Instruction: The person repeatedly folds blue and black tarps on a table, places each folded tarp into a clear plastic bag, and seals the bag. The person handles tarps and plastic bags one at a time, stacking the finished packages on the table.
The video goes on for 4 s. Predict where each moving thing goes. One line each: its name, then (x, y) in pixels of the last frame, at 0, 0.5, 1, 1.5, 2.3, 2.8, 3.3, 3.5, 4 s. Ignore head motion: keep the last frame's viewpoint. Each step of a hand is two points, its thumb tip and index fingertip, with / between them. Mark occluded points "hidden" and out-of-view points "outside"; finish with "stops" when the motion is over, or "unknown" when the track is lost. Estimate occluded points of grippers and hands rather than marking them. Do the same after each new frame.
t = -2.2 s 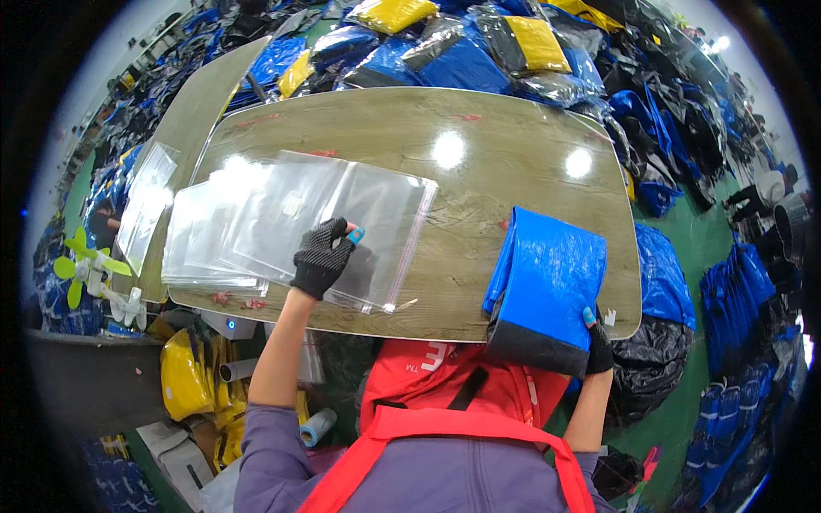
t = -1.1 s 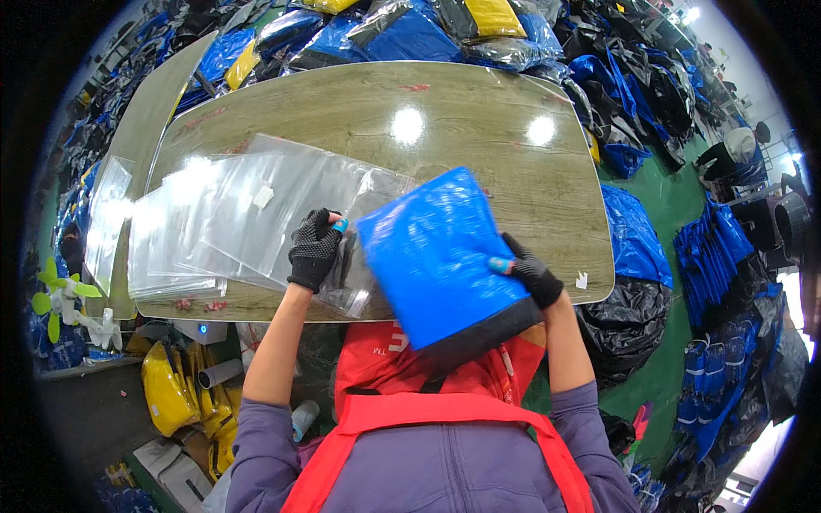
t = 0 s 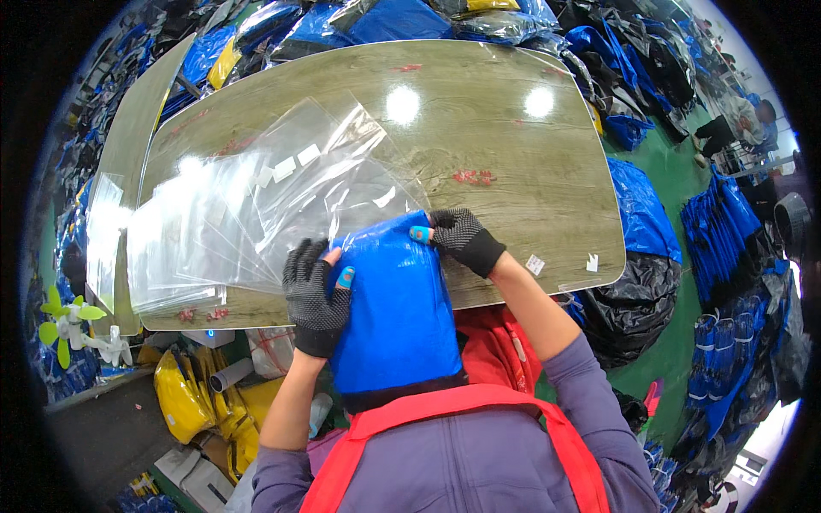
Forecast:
folded blue and black tarp: (393, 312) (381, 318) (458, 314) (473, 315) (459, 298) (468, 307) (445, 316) (464, 323) (486, 323)
clear plastic bag: (349, 186) (366, 187) (476, 229) (488, 229) (470, 245) (475, 247) (466, 253) (474, 266) (497, 263)
left hand: (342, 274)/(329, 249) (304, 277)/(307, 266) (425, 324)/(400, 296) (450, 303)/(440, 262) (450, 288)/(443, 265) (445, 277)/(441, 259) (403, 271)/(413, 260) (396, 298)/(393, 275) (464, 365)/(445, 312)
right hand: (412, 231)/(420, 235) (441, 290)/(436, 287) (497, 331)/(500, 297) (508, 316)/(508, 297) (507, 337)/(500, 289) (510, 335)/(507, 288) (492, 338)/(502, 285) (518, 326)/(514, 284) (531, 323)/(543, 287)

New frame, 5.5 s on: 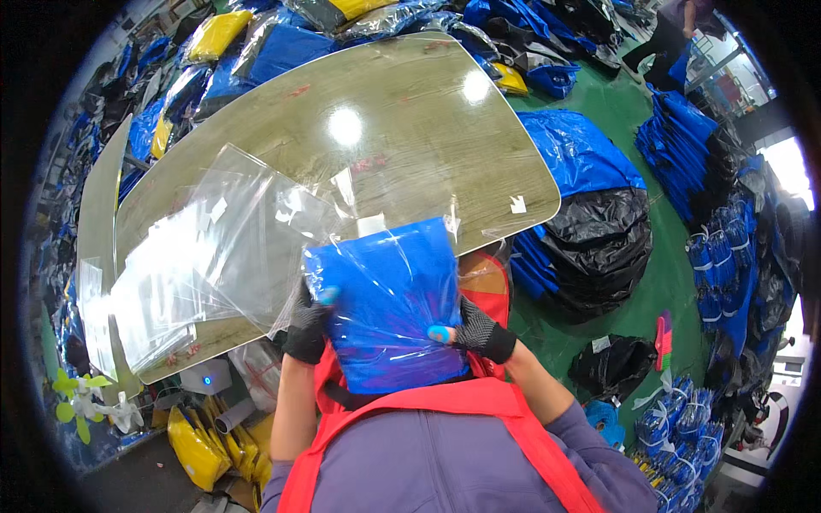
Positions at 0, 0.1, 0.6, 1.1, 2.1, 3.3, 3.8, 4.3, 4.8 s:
folded blue and black tarp: (389, 305) (407, 306) (396, 305) (406, 306) (390, 303) (386, 300) (396, 259) (392, 285) (392, 285)
clear plastic bag: (382, 276) (403, 279) (392, 284) (404, 294) (389, 308) (387, 276) (399, 232) (387, 264) (387, 262)
left hand: (345, 310)/(348, 289) (368, 317)/(365, 295) (347, 288)/(351, 269) (361, 303)/(360, 282) (382, 259)/(357, 225) (333, 201)/(337, 212) (345, 177)/(352, 163) (336, 217)/(340, 213) (319, 175)/(336, 182)
right hand: (435, 328)/(433, 274) (439, 306)/(435, 264) (439, 297)/(437, 279) (456, 319)/(458, 296) (398, 284)/(406, 218) (453, 178)/(445, 180) (401, 137)/(375, 127) (421, 184)/(418, 186) (338, 179)/(335, 168)

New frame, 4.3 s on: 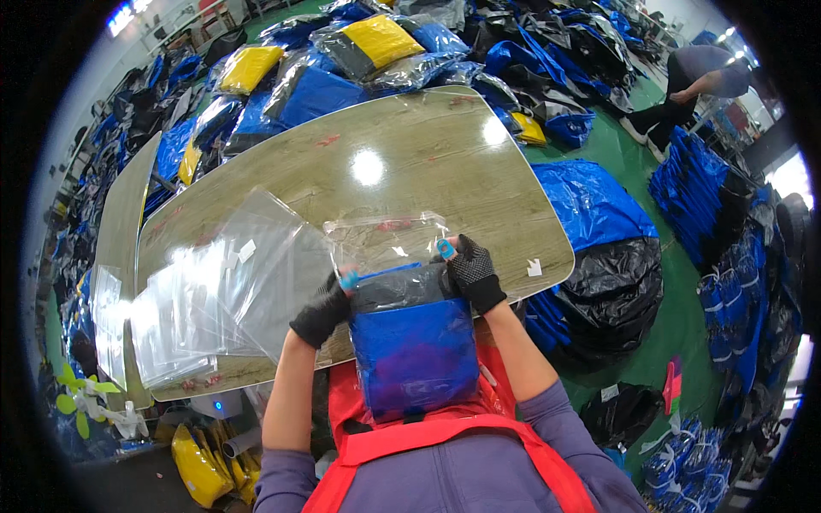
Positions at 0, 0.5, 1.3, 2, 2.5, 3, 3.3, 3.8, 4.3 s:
folded blue and black tarp: (412, 340) (413, 341) (410, 331) (415, 350) (314, 34) hidden hidden hidden hidden
clear plastic bag: (408, 321) (409, 319) (407, 316) (414, 343) (311, 36) hidden hidden hidden hidden
large blue and black tarp: (600, 246) (600, 246) (600, 246) (600, 246) (595, 241) (642, 126) (515, 218) (371, 290) (381, 252)
thin adhesive backing strip: hidden (411, 221) (482, 187) (445, 197) (445, 197) (445, 197) hidden hidden hidden
left hand: (363, 274)/(365, 268) (349, 233)/(363, 239) (312, 234)/(340, 231) (361, 284)/(347, 251) (244, 126)/(245, 126) (341, 179)/(368, 188) (208, 205)/(233, 197) (211, 278)/(213, 278) (358, 239)/(359, 221)
right hand: (443, 245)/(441, 246) (366, 237)/(363, 226) (471, 208)/(454, 212) (444, 310)/(442, 270) (562, 273)/(569, 269) (714, 234)/(719, 219) (537, 359)/(534, 346) (512, 194)/(502, 207) (528, 189)/(519, 157)

